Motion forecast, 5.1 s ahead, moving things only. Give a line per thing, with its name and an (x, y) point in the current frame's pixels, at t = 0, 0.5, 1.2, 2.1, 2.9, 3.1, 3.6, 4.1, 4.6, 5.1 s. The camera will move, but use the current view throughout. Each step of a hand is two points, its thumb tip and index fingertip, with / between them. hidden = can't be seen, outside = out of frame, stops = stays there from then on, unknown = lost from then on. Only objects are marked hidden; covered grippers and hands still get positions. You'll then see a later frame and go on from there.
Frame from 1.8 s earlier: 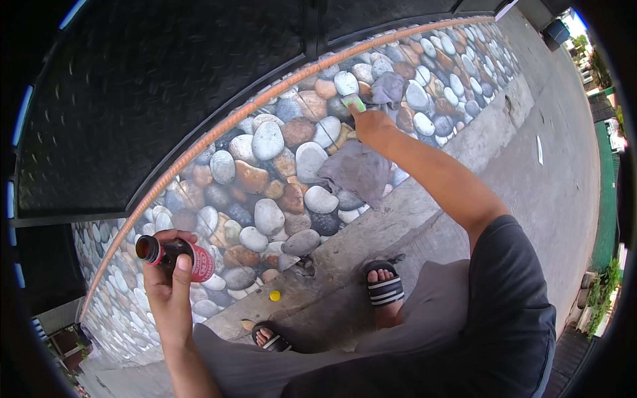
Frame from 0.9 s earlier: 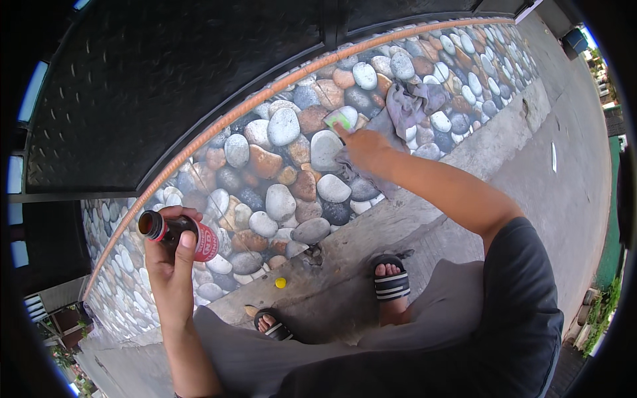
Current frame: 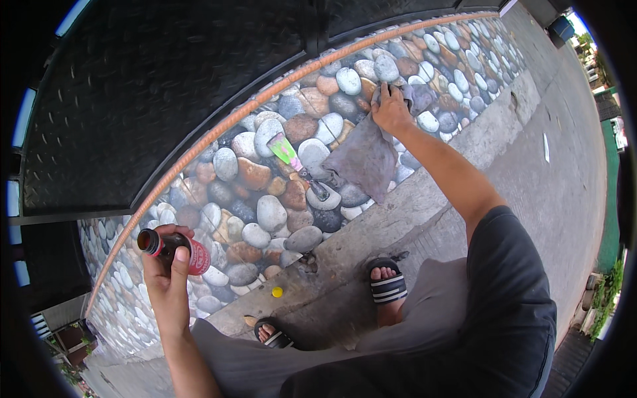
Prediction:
brown thinner bottle with red label: (177, 252) (173, 248) (164, 339) outside (176, 296) (167, 181) (122, 252) (114, 288) (104, 311) (114, 327)
green-bladed paint scraper: (297, 165) (297, 165) (297, 165) (297, 165) (297, 165) (297, 165) (297, 165) (300, 165) (307, 146) (307, 146)
gray cloth rag: (372, 147) (387, 121) (380, 99) (379, 119) (391, 152) (396, 161) (357, 194) (299, 240) (281, 266) (277, 261)
left hand: (182, 247)/(175, 227) (176, 245)/(173, 230) (159, 343)/(147, 319) outside/(167, 396) (179, 291)/(159, 233) (161, 161)/(161, 130) (122, 247)/(118, 226) (106, 286)/(105, 259) (84, 316)/(83, 284) (96, 335)/(94, 300)
right hand: (374, 103)/(386, 84) (374, 97)/(374, 84) (359, 74)/(353, 61) (330, 112)/(319, 103) (345, 167)/(331, 156) (354, 158)/(343, 144) (351, 187)/(343, 167) (308, 196)/(301, 178) (289, 253)/(273, 240) (286, 233)/(274, 216)

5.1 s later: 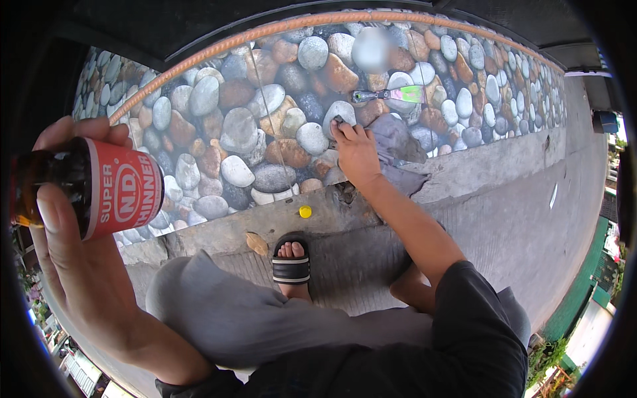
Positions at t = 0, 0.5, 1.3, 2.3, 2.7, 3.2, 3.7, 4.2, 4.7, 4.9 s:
brown thinner bottle with red label: (92, 188) (112, 160) (132, 144) (131, 159) (135, 151) (147, 140) (220, 79) (322, 52) (306, 43) (324, 24)
gray cloth rag: (396, 157) (412, 168) (396, 182) (375, 176) (403, 185) (403, 179) (421, 161) (439, 150) (440, 124) (439, 111)
left hand: (44, 198)/(74, 124) (56, 164)/(100, 88) (70, 139)/(124, 69) (78, 162)/(119, 80) (85, 144)/(124, 76) (108, 128)/(153, 68) (207, 49)/(225, 21) (337, 25)/(311, 3) (329, 12)/outside (356, 3)/outside
right hand: (340, 150)/(334, 128) (379, 150)/(375, 132) (360, 178)/(351, 161) (322, 153)/(315, 132) (406, 142)/(411, 123) (432, 141)/(435, 128) (461, 119)/(463, 112) (469, 101)/(470, 96) (425, 69)/(425, 61) (419, 53)/(421, 46)

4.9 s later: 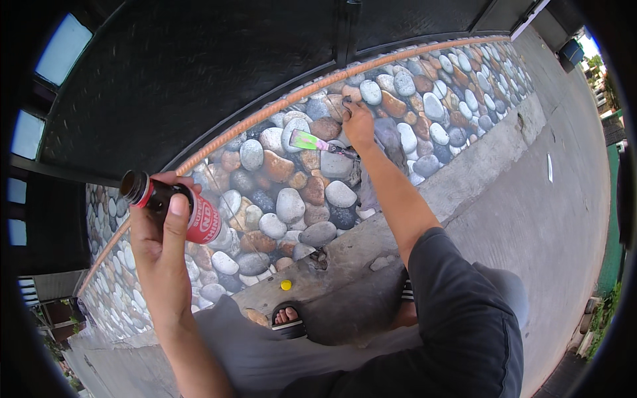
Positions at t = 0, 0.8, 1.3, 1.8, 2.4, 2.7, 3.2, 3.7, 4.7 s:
brown thinner bottle with red label: (175, 207) (206, 164) (220, 158) (212, 159) (178, 182) (172, 190) (162, 200) (174, 189) (163, 201)
gray cloth rag: (383, 157) (345, 93) (361, 85) (373, 93) (323, 103) (287, 111) (318, 136) (305, 129) (319, 145)
left hand: (177, 194)/(172, 174) (209, 152)/(209, 143) (226, 148)/(219, 138) (214, 148)/(215, 140) (181, 172)/(182, 158) (173, 180)/(176, 166) (167, 188)/(164, 173) (175, 177)/(174, 162) (165, 192)/(161, 174)
right hand: (345, 111)/(346, 104) (323, 93)/(322, 88) (325, 92)/(337, 79) (347, 85)/(359, 74) (320, 104)/(315, 99) (300, 128)/(296, 126) (330, 117)/(329, 116) (291, 130)/(285, 127) (357, 140)/(343, 131)

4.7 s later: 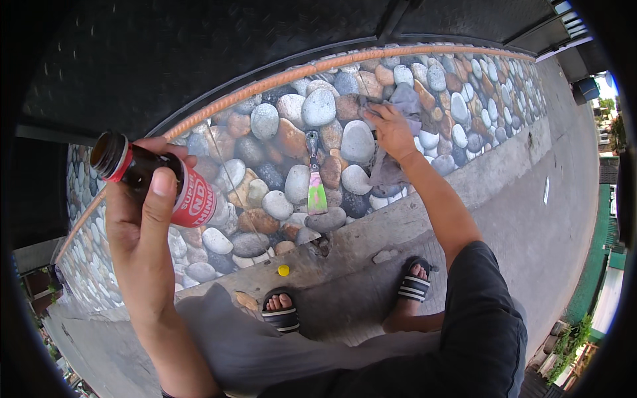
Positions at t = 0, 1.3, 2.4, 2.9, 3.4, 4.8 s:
brown thinner bottle with red label: (159, 183) (113, 252) (113, 258) (111, 268) (126, 279) (149, 282)
green-bladed paint scraper: (315, 175) (315, 175) (315, 175) (315, 175) (312, 177) (396, 132)
gray cloth rag: (398, 137) (360, 212) (342, 225) (344, 227) (363, 254) (363, 254)
left hand: (164, 170)/(159, 140) (107, 255)/(110, 207) (111, 265)/(109, 212) (108, 275)/(105, 219) (136, 288)/(129, 233) (172, 290)/(162, 237)
right hand: (379, 124)/(367, 113) (354, 151)/(354, 141) (354, 149)/(356, 141) (351, 154)/(348, 149) (311, 160)/(328, 148) (413, 126)/(410, 123)

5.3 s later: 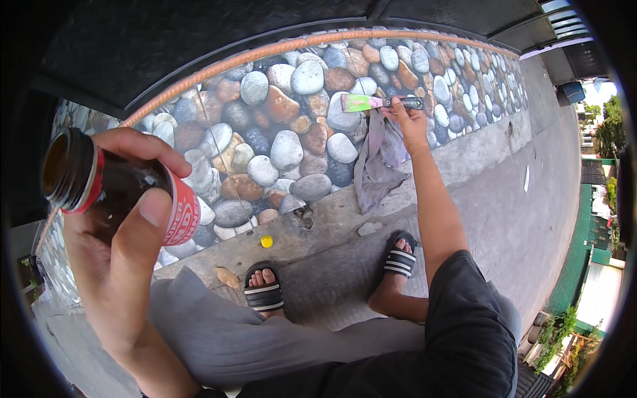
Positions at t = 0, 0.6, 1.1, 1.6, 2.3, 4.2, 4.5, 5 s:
brown thinner bottle with red label: (126, 193) (126, 192) (121, 188) (128, 185) (125, 185) (124, 165) (129, 162) (130, 166)
green-bladed paint scraper: (379, 102) (387, 104) (383, 105) (389, 104) (372, 106) (354, 63) stops
left hand: (153, 198)/(151, 143) (154, 194)/(153, 141) (146, 193)/(146, 140) (151, 193)/(154, 138) (149, 193)/(149, 135) (154, 166)/(151, 127) (166, 160)/(155, 127) (166, 164)/(155, 130)
right hand: (395, 99)/(391, 99) (401, 101)/(397, 101) (398, 103)/(396, 102) (402, 102)/(398, 102) (389, 102)/(385, 101) (369, 58)/(363, 63) (371, 60)/(370, 62) (368, 59)/(368, 62)

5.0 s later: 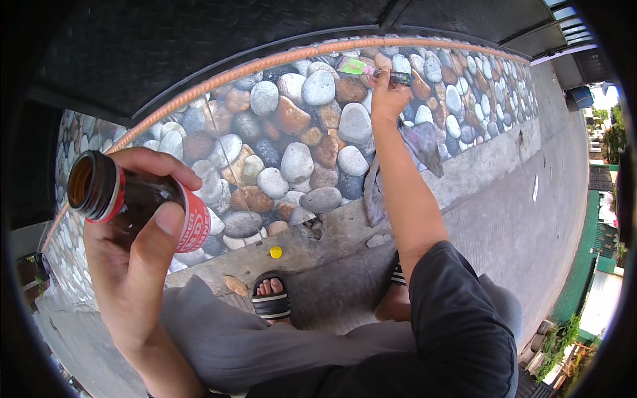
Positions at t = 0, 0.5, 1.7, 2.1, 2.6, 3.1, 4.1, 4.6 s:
brown thinner bottle with red label: (141, 205) (134, 198) (156, 190) (151, 195) (152, 191) (153, 192) (179, 204) (195, 191)
green-bladed paint scraper: (372, 72) (371, 76) (388, 71) (388, 71) (386, 64) (387, 76) (403, 97) (400, 88)
left hand: (180, 207)/(165, 163) (173, 201)/(159, 156) (191, 193)/(176, 152) (185, 195)/(169, 155) (189, 190)/(174, 154) (189, 194)/(174, 155) (220, 210)/(198, 158) (240, 190)/(224, 149)
right hand: (383, 69)/(383, 72) (381, 74)/(381, 77) (401, 68)/(399, 76) (397, 67)/(395, 74) (397, 63)/(393, 70) (396, 75)/(396, 77) (404, 103)/(402, 96) (403, 95)/(401, 95)

